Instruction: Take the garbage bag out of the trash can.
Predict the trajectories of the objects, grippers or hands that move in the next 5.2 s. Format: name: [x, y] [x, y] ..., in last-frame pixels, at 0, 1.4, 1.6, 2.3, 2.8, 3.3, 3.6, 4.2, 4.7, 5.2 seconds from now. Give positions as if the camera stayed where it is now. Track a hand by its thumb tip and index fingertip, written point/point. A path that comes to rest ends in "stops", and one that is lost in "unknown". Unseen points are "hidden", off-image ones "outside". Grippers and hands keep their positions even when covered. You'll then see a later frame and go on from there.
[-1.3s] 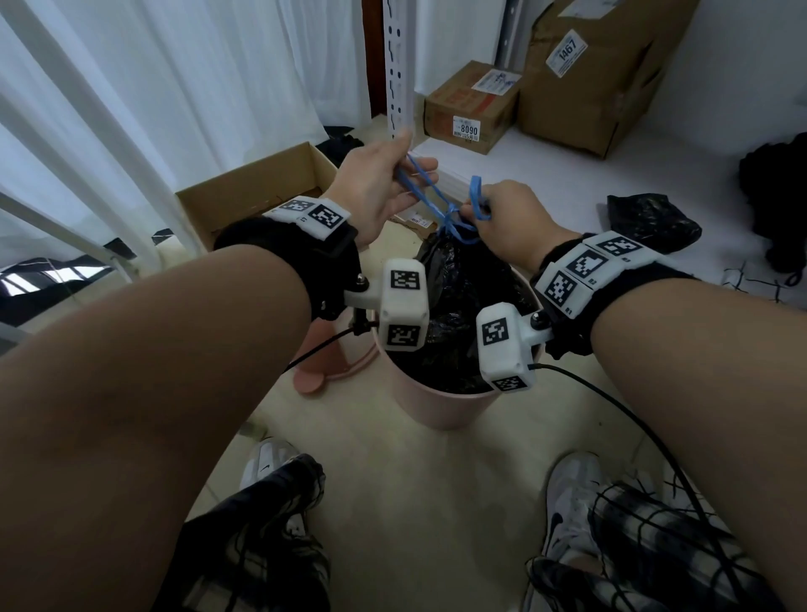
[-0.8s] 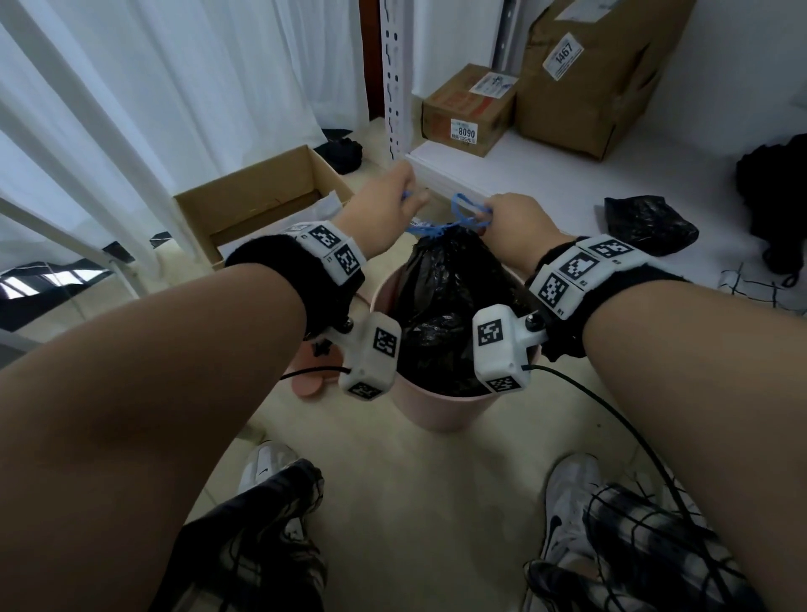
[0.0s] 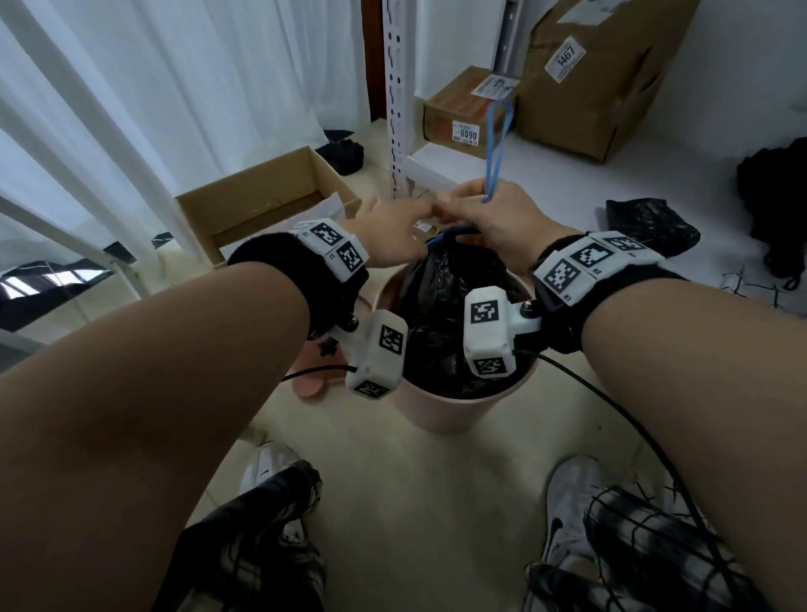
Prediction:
left hand: [426, 242]/[440, 206] [440, 204]/[414, 225] [440, 146]/[434, 181] [446, 232]/[419, 248] [413, 234]/[396, 232] [452, 242]/[454, 240] [455, 237]/[457, 240] [453, 222]/[457, 231] [427, 223]/[423, 231] [439, 224]/[433, 232]
right hand: [438, 197]/[452, 201] [477, 212]/[473, 236] [432, 227]/[443, 232] [449, 211]/[446, 238] [457, 222]/[451, 230] [455, 237]/[455, 230] [465, 241]/[466, 233] [457, 223]/[469, 219] [500, 223]/[501, 236] [482, 224]/[477, 236]

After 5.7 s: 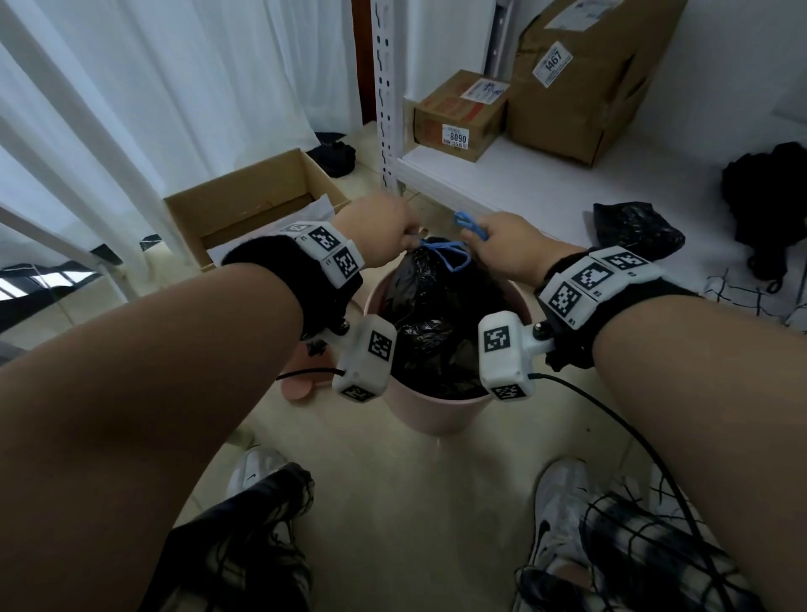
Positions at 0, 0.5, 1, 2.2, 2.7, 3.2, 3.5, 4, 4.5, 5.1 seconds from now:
full black garbage bag with blue drawstring: [439, 318] [444, 324] [455, 323] [445, 331] [454, 320] [437, 293] [428, 274] [459, 218] [327, 91] [234, 75]
left hand: [420, 236]/[403, 237] [411, 262]/[400, 265] [449, 264]/[435, 215] [439, 300]/[433, 238] [454, 252]/[444, 262] [405, 222]/[406, 232] [387, 187]/[373, 204] [436, 82]/[442, 87] outside [161, 16]/[167, 38]
right hand: [464, 232]/[479, 256] [489, 262]/[488, 273] [488, 260]/[487, 216] [463, 279]/[466, 266] [474, 230]/[475, 203] [503, 302]/[500, 275] [504, 312]/[508, 279] [545, 155]/[524, 178] [329, 86]/outside [285, 109]/[293, 36]

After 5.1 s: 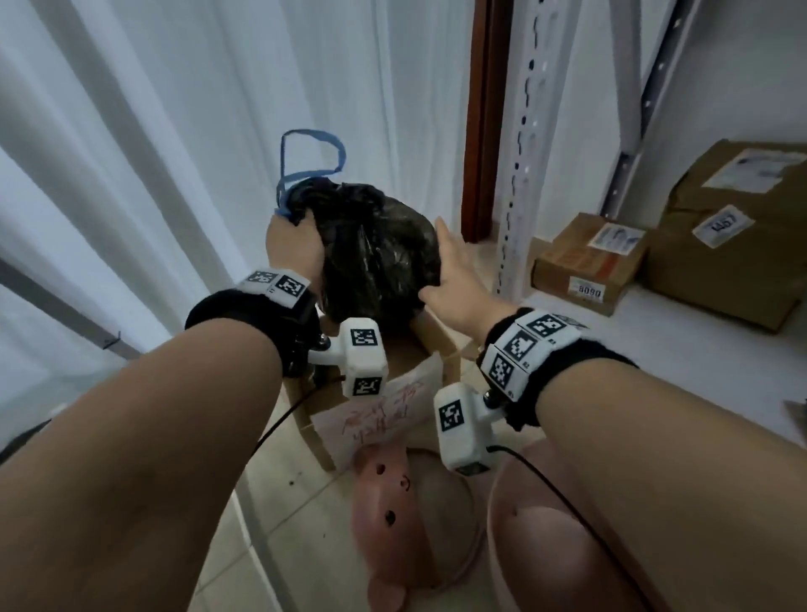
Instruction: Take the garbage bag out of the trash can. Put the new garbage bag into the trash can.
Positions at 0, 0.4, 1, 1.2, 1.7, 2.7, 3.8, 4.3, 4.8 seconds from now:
full black garbage bag with blue drawstring: [369, 252] [365, 299] [351, 321] [361, 330] [390, 319] stops
new empty black garbage bag: outside outside outside outside outside outside [531, 416] [604, 398] [607, 419]
left hand: [312, 209]/[311, 220] [303, 260]/[304, 263] [335, 268]/[328, 272] [366, 309]/[350, 321] [407, 346]/[405, 362] [758, 440]/[747, 426] [648, 466]/[637, 433] [657, 462]/[645, 436] outside/[748, 441]
right hand: [419, 290]/[436, 218] [416, 338]/[406, 293] [408, 348]/[388, 317] [416, 353]/[394, 325] [443, 398]/[432, 364] [794, 487]/[802, 468] [640, 564]/[620, 422] [706, 496]/[670, 427] [717, 458]/[682, 425]

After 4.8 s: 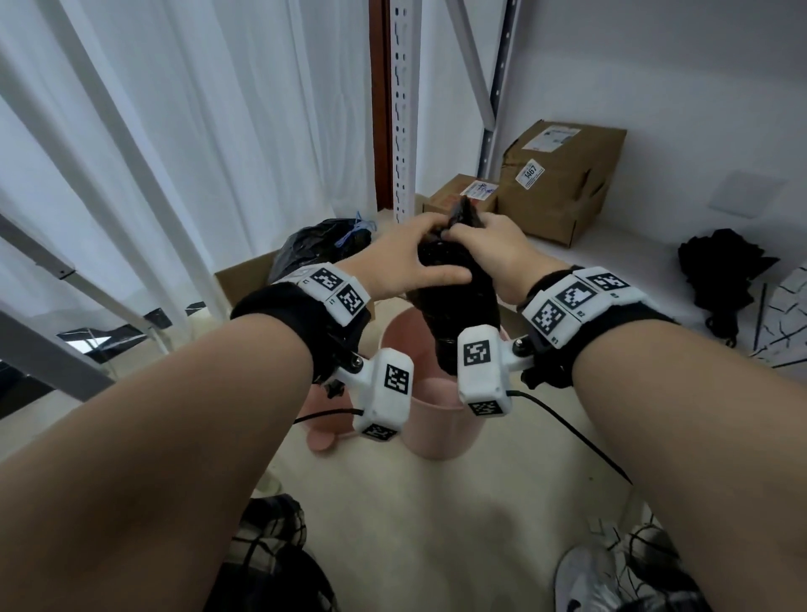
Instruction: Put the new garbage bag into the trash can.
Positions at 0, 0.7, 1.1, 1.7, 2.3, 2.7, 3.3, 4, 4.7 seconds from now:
new empty black garbage bag: [456, 293] [424, 274] [428, 295] [409, 285] [402, 278] [414, 273] [390, 262] [420, 286] [433, 279]
left hand: [463, 265]/[455, 225] [389, 200]/[397, 199] [422, 220]/[423, 231] [409, 220]/[421, 223] [394, 211]/[380, 227] [393, 206]/[382, 218] [371, 168]/[387, 170] [448, 226]/[419, 207] [409, 179]/[399, 196]
right hand: [440, 230]/[439, 230] [452, 272]/[452, 259] [442, 221]/[436, 234] [420, 221]/[443, 196] [438, 226]/[447, 209] [437, 194]/[426, 186] [417, 235]/[417, 225] [424, 169]/[409, 183] [440, 219]/[435, 203]

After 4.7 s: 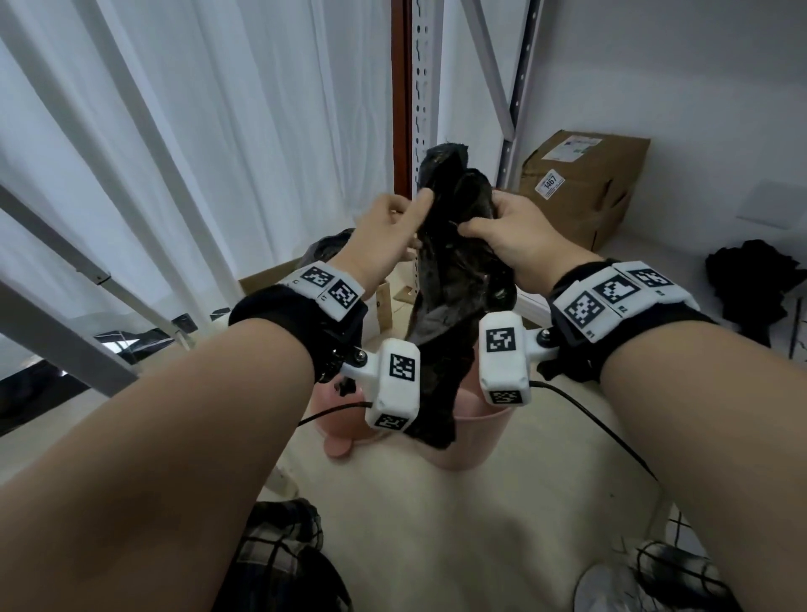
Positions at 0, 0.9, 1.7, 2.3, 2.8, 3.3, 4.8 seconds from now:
new empty black garbage bag: [451, 290] [445, 258] [438, 286] [440, 286] [450, 344] [459, 342] [458, 289]
left hand: [429, 192]/[418, 208] [366, 221]/[375, 233] [416, 195]/[423, 227] [356, 215]/[352, 224] [454, 220]/[445, 218] [383, 236]/[373, 245] [439, 244]/[437, 244]
right hand: [459, 231]/[454, 215] [521, 211]/[528, 197] [428, 245]/[425, 245] [481, 203]/[490, 203] [431, 260]/[435, 253] [545, 251]/[573, 229] [437, 261]/[434, 236]

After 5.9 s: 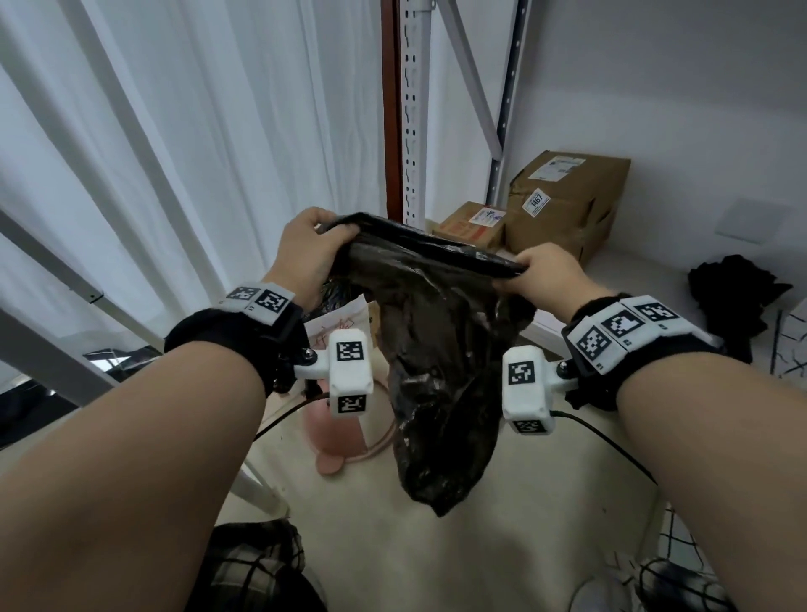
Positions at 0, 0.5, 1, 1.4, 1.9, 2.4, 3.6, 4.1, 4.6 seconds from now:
new empty black garbage bag: [435, 347] [405, 356] [424, 352] [420, 361] [412, 367] [430, 359] [427, 333] [428, 334] [430, 354]
left hand: [356, 227]/[346, 226] [430, 244]/[415, 229] [345, 265]/[334, 278] [335, 306]/[335, 301] [341, 308]/[322, 318] [339, 313]/[332, 314] [341, 277]/[332, 267] [316, 271]/[334, 279] [336, 316]/[338, 310]
right hand: [490, 285]/[506, 293] [434, 253]/[436, 257] [537, 250]/[540, 257] [533, 279]/[517, 268] [515, 297]/[515, 279] [581, 263]/[582, 262] [537, 279]/[533, 279] [537, 280]/[526, 290] [543, 315]/[543, 317]

